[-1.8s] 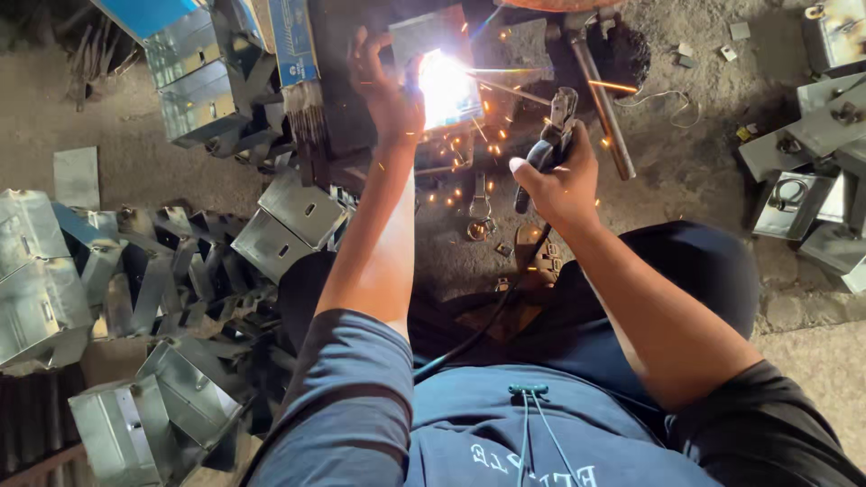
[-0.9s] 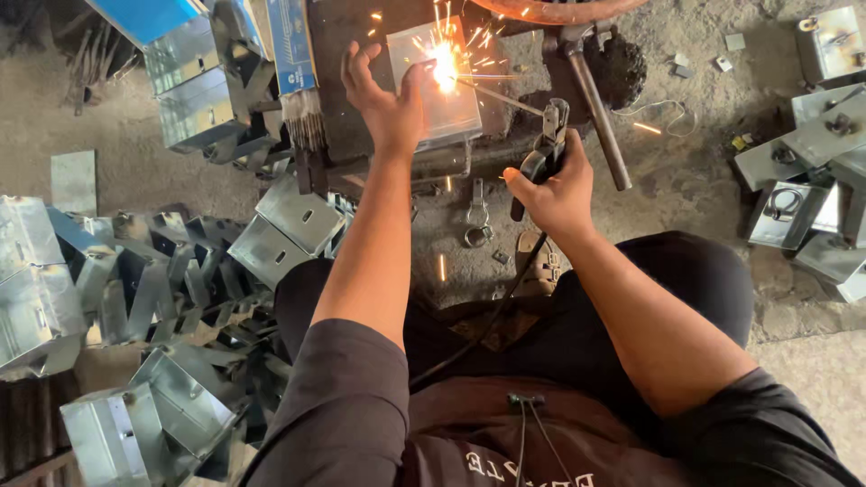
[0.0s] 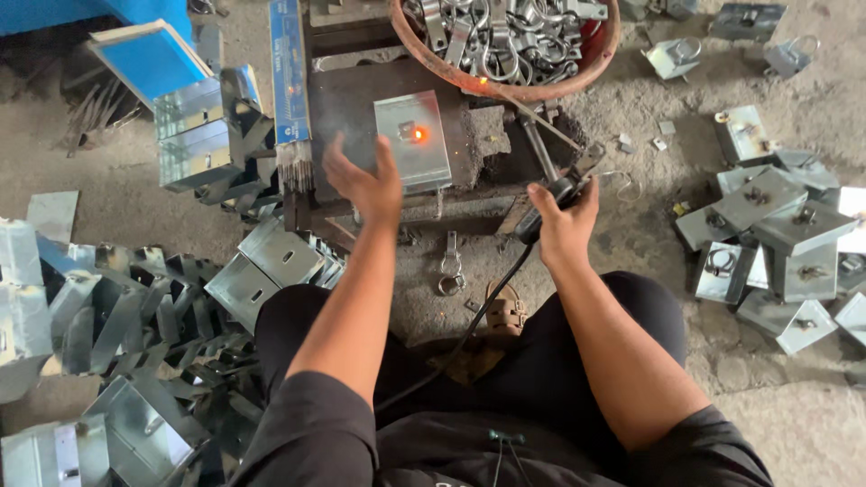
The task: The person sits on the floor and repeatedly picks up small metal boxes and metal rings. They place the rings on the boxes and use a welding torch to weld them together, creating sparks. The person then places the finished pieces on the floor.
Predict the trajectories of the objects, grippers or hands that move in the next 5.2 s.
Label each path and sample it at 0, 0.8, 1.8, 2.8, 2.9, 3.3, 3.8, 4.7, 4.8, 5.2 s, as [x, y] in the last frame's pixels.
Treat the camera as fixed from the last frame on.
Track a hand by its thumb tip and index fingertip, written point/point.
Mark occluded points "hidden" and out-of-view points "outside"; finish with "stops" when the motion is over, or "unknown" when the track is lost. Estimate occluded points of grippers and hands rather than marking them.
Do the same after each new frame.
welding electrode holder: [560, 192] [614, 205] [615, 219] [535, 201] [531, 200] [539, 197] [538, 197] [535, 205] stops
metal box with ring: [413, 141] [415, 150] [439, 156] [447, 148] stops
left hand: [392, 140]/[344, 133] [378, 201]/[454, 196] [396, 200]/[387, 126] [399, 190]/[390, 124] [401, 190]/[391, 123] unknown
right hand: [536, 186]/[563, 177] [604, 189]/[620, 192] [599, 209]/[620, 206] [512, 211]/[541, 184] [510, 211]/[534, 184] [519, 210]/[544, 175] [518, 209]/[535, 191] stops

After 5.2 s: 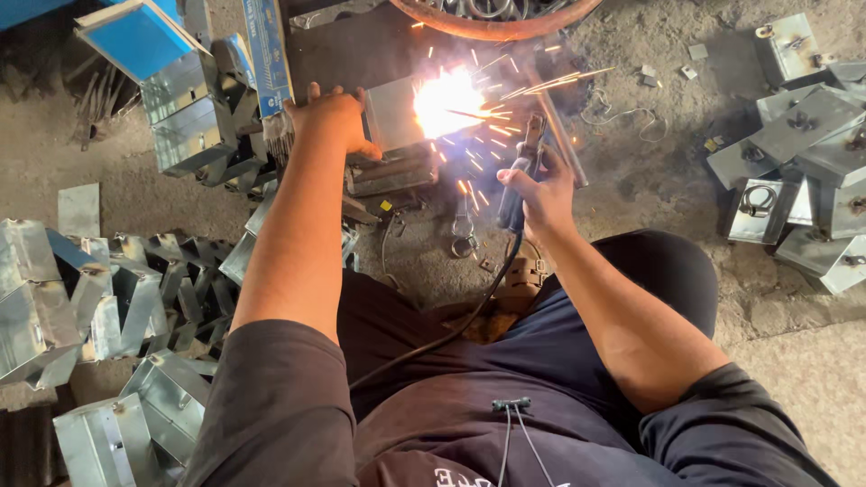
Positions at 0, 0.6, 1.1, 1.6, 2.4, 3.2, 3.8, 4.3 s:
welding electrode holder: [522, 169] [512, 188] [429, 222] [411, 216] [409, 214] [463, 186] [793, 319] [752, 388]
metal box with ring: [422, 110] [417, 123] [417, 123] [417, 123] [417, 123] [417, 123] [432, 124] [456, 147]
left hand: [378, 166]/[358, 87] [470, 239]/[458, 222] [508, 268]/[503, 256] [512, 264]/[519, 255] [512, 262]/[517, 253] [515, 281]/[517, 241] [412, 185]/[375, 95] [436, 181]/[472, 107]
right hand: [505, 174]/[519, 151] [497, 205]/[537, 151] [431, 239]/[436, 195] [431, 233]/[429, 195] [437, 233]/[428, 197] [492, 195]/[503, 160] [811, 294]/[787, 287] [780, 378]/[762, 398]

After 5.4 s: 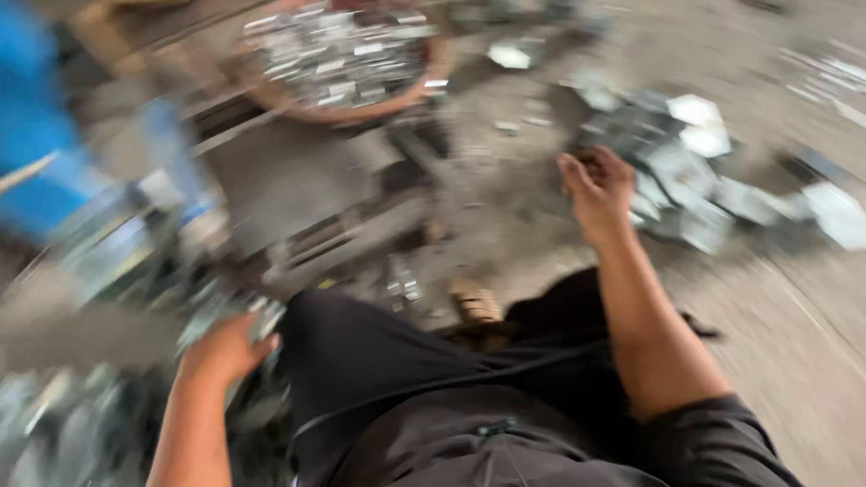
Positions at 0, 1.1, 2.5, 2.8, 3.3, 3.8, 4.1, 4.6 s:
slotted metal box: hidden outside [282, 241] stops
metal ring with tab: hidden hidden hidden [361, 109] [324, 227] [243, 223] [257, 224] [264, 224]
steel hammer: [430, 169] [430, 169] [430, 169] [430, 169] [430, 169] [386, 159] [382, 159] [339, 138]
left hand: [273, 342]/[255, 308] outside [387, 106]/[350, 111] [360, 121]/[365, 103] [305, 196]/[311, 208] [230, 206]/[229, 203] [245, 200]/[243, 198] [248, 201]/[246, 199]
right hand: [562, 161]/[566, 174] [320, 191]/[328, 191] [372, 222]/[370, 205] [399, 163]/[420, 118] [358, 255]/[355, 240] [415, 195]/[420, 159] [418, 192]/[419, 167] [390, 202]/[402, 197]

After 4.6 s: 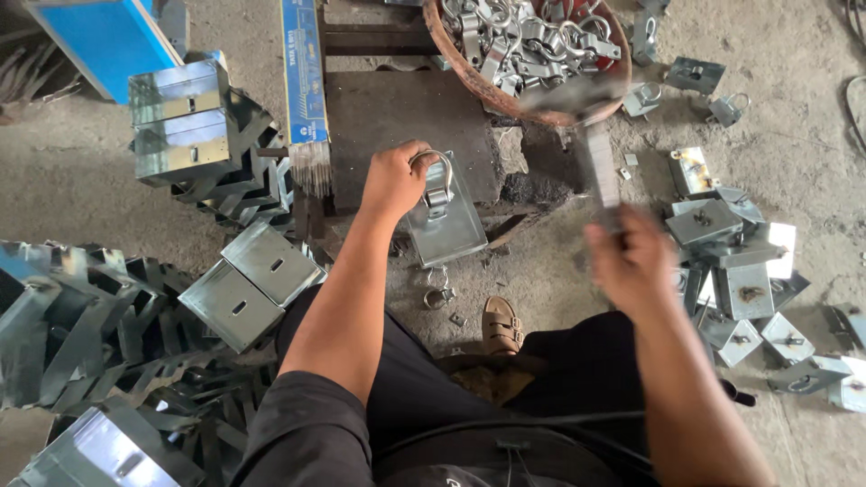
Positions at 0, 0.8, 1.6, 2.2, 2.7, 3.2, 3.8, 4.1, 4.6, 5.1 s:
welding electrode holder: [739, 395] [739, 395] [739, 395] [739, 395] [739, 395] [705, 375] [672, 355] [726, 281] [551, 209] [517, 216]
slotted metal box: [442, 212] [442, 212] [441, 199] [440, 188] [422, 146] [416, 148] [411, 152] stops
metal ring with tab: [434, 183] [437, 177] [427, 178] [429, 171] [417, 160] [415, 134] [410, 136] [410, 143] stops
steel hammer: [599, 156] [653, 169] [593, 176] [541, 182] [534, 170] [529, 193] stops
left hand: [434, 155]/[430, 152] [437, 153]/[434, 148] [415, 155]/[406, 147] [409, 151]/[399, 147] [425, 173]/[415, 161] [404, 131]/[405, 126] [403, 133]/[398, 128] [406, 137]/[394, 132] [391, 134]/[388, 128] [395, 139]/[390, 132]
right hand: [598, 231]/[603, 230] [613, 262]/[606, 258] [586, 241]/[580, 227] [561, 228]/[563, 214] [537, 220]/[540, 188] [642, 256]/[657, 240] [671, 338]/[644, 332] [720, 276]/[717, 262] [500, 217]/[525, 195] [467, 231]/[498, 213]

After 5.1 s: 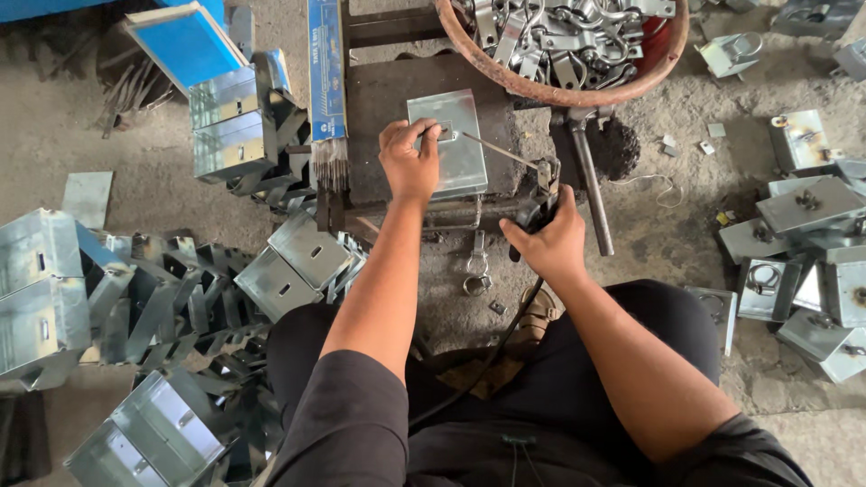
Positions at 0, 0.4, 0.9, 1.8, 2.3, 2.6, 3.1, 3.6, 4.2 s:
welding electrode holder: [539, 210] [532, 209] [530, 205] [539, 199] [536, 205] [533, 202] [531, 205] [560, 183] [587, 198]
slotted metal box: [449, 142] [450, 139] [450, 134] [450, 138] [450, 135] [449, 138] [442, 137] [435, 137] [423, 134]
metal ring with tab: [442, 135] [443, 130] [445, 130] [448, 129] [446, 125] [443, 125] [438, 126] [433, 127] [421, 159]
left hand: [436, 130]/[430, 123] [437, 126]/[432, 119] [427, 131]/[426, 117] [440, 125]/[423, 109] [435, 121]/[416, 115] [430, 128]/[406, 103] [433, 124]/[403, 105] [456, 165]/[392, 149] [374, 194]/[437, 178]
right hand: [506, 222]/[543, 201] [500, 221]/[534, 202] [497, 219]/[528, 200] [504, 212]/[539, 186] [499, 215]/[533, 196] [498, 215]/[529, 197] [499, 209]/[535, 194] [527, 183]/[563, 160] [555, 174]/[581, 157]

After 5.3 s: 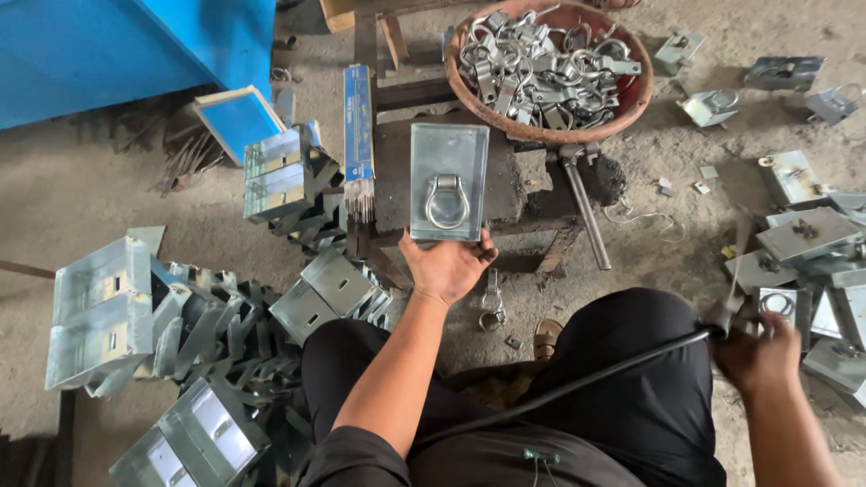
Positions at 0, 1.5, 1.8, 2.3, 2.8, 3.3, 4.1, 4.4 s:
welding electrode holder: [737, 322] [764, 358] stops
slotted metal box: [448, 183] [463, 165] [462, 164] [458, 163] [463, 166] [458, 163] [462, 179] [445, 156]
metal ring with tab: [447, 202] [488, 169] [488, 168] [488, 169] [489, 171] [442, 177] [448, 184] [452, 151]
steel hammer: [585, 206] [573, 176] [562, 188] [518, 185] [524, 186] [551, 184] [579, 204] [581, 203]
left hand: [399, 227]/[473, 216] [452, 203]/[450, 201] [451, 201]/[451, 198] [448, 201]/[453, 194] [454, 199]/[452, 200] [456, 208]/[463, 191] [467, 218]/[472, 211] [443, 184]/[438, 182]
right hand: [761, 305]/[728, 304] [570, 208]/[590, 182] [568, 231]/[576, 216] [534, 230]/[544, 196] [538, 226]/[546, 189] [566, 231]/[570, 203] [581, 217]/[596, 192] [742, 274]/[771, 266]

